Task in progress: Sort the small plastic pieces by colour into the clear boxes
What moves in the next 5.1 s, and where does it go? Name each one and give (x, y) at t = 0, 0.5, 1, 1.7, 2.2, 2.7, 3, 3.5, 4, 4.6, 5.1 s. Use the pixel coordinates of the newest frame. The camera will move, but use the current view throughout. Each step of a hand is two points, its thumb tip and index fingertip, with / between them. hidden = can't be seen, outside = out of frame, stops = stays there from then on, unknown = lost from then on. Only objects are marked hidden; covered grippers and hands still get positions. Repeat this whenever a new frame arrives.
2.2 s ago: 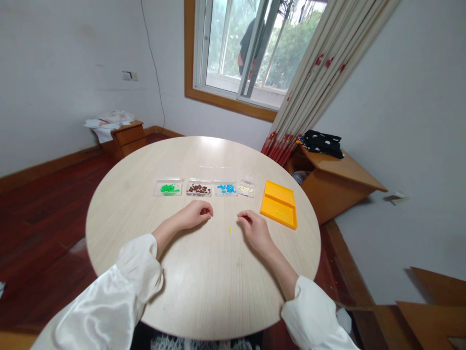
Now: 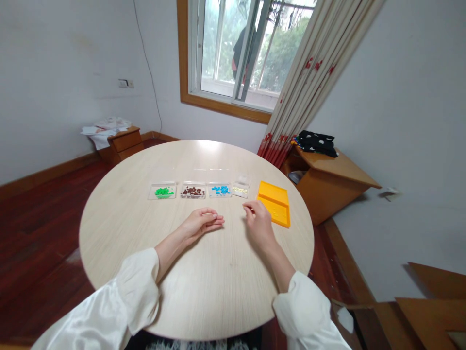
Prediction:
clear box of brown pieces: (192, 192) (192, 192) (192, 192) (192, 192) (192, 192) (192, 192) (192, 192) (192, 192) (192, 192) (188, 202) (185, 202)
left hand: (219, 216)/(216, 215) (217, 216)/(214, 215) (217, 216)/(214, 215) (214, 216)/(213, 214) (212, 213)/(211, 212) (204, 205)/(202, 207) (204, 205)/(201, 206) (203, 204)/(200, 206) (195, 200)/(191, 203) (164, 192)/(159, 197) (154, 193)/(149, 198)
right hand: (247, 208)/(241, 208) (284, 203)/(279, 202) unknown

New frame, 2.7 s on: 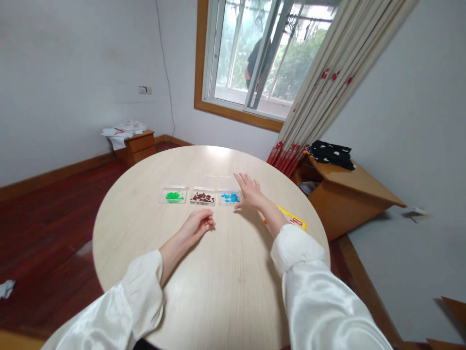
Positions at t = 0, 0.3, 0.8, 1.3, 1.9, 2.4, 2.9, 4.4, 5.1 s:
clear box of green pieces: (173, 195) (173, 195) (173, 195) (173, 195) (173, 195) (173, 195) (173, 195) (189, 196) (215, 184)
clear box of brown pieces: (203, 197) (203, 197) (203, 197) (203, 197) (197, 208) (195, 208) (191, 207) (191, 207) (215, 190)
left hand: (213, 213)/(211, 214) (213, 212)/(210, 213) (213, 212)/(209, 213) (205, 207)/(201, 210) (175, 197)/(169, 201) (165, 197)/(160, 202) (152, 197)/(149, 202) (142, 199)/(140, 194) (148, 200)/(147, 194)
right hand: (236, 209)/(234, 175) (233, 201)/(228, 184) (238, 209)/(230, 197) (221, 191)/(220, 180) (201, 204)/(198, 189) (196, 220)/(189, 211) (173, 193)/(179, 164) (190, 205)/(189, 189) (223, 196)/(222, 181)

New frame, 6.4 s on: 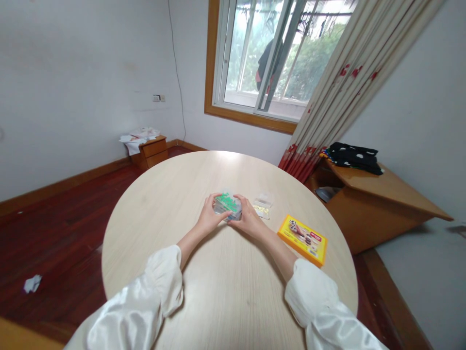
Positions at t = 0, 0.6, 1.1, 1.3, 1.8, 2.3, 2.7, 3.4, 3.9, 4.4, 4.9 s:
yellow hinged box: (302, 240) (302, 240) (302, 240) (302, 240) (302, 240) (302, 240) (302, 240) (299, 238) (307, 230) (311, 227) (316, 231)
clear box of green pieces: (226, 203) (240, 208) (307, 226) (309, 225) (311, 225) (312, 226) (312, 227) (309, 226) (319, 216) (323, 215) (324, 216)
clear box of brown pieces: (226, 210) (239, 216) (304, 233) (306, 232) (308, 231) (309, 233) (308, 234) (306, 233) (315, 222) (318, 222) (320, 223)
clear box of blue pieces: (231, 216) (237, 223) (301, 238) (303, 238) (304, 237) (305, 238) (304, 238) (302, 238) (311, 227) (315, 226) (317, 229)
left hand: (231, 213)/(223, 195) (223, 216)/(217, 199) (216, 217)/(216, 215) (215, 218)/(216, 216) (218, 219)/(218, 218) (219, 220)/(218, 218) (220, 221)/(219, 219) (220, 221)/(220, 220) (218, 219)/(218, 219) (216, 218)/(218, 219) (214, 218)/(216, 218)
right hand: (230, 222)/(234, 196) (239, 228)/(246, 202) (305, 243)/(318, 220) (303, 247)/(329, 221) (316, 239)/(328, 221) (315, 246)/(328, 219) (317, 241)/(325, 219) (305, 251)/(339, 222) (310, 237)/(343, 214) (307, 233)/(334, 208) (263, 212)/(264, 186)

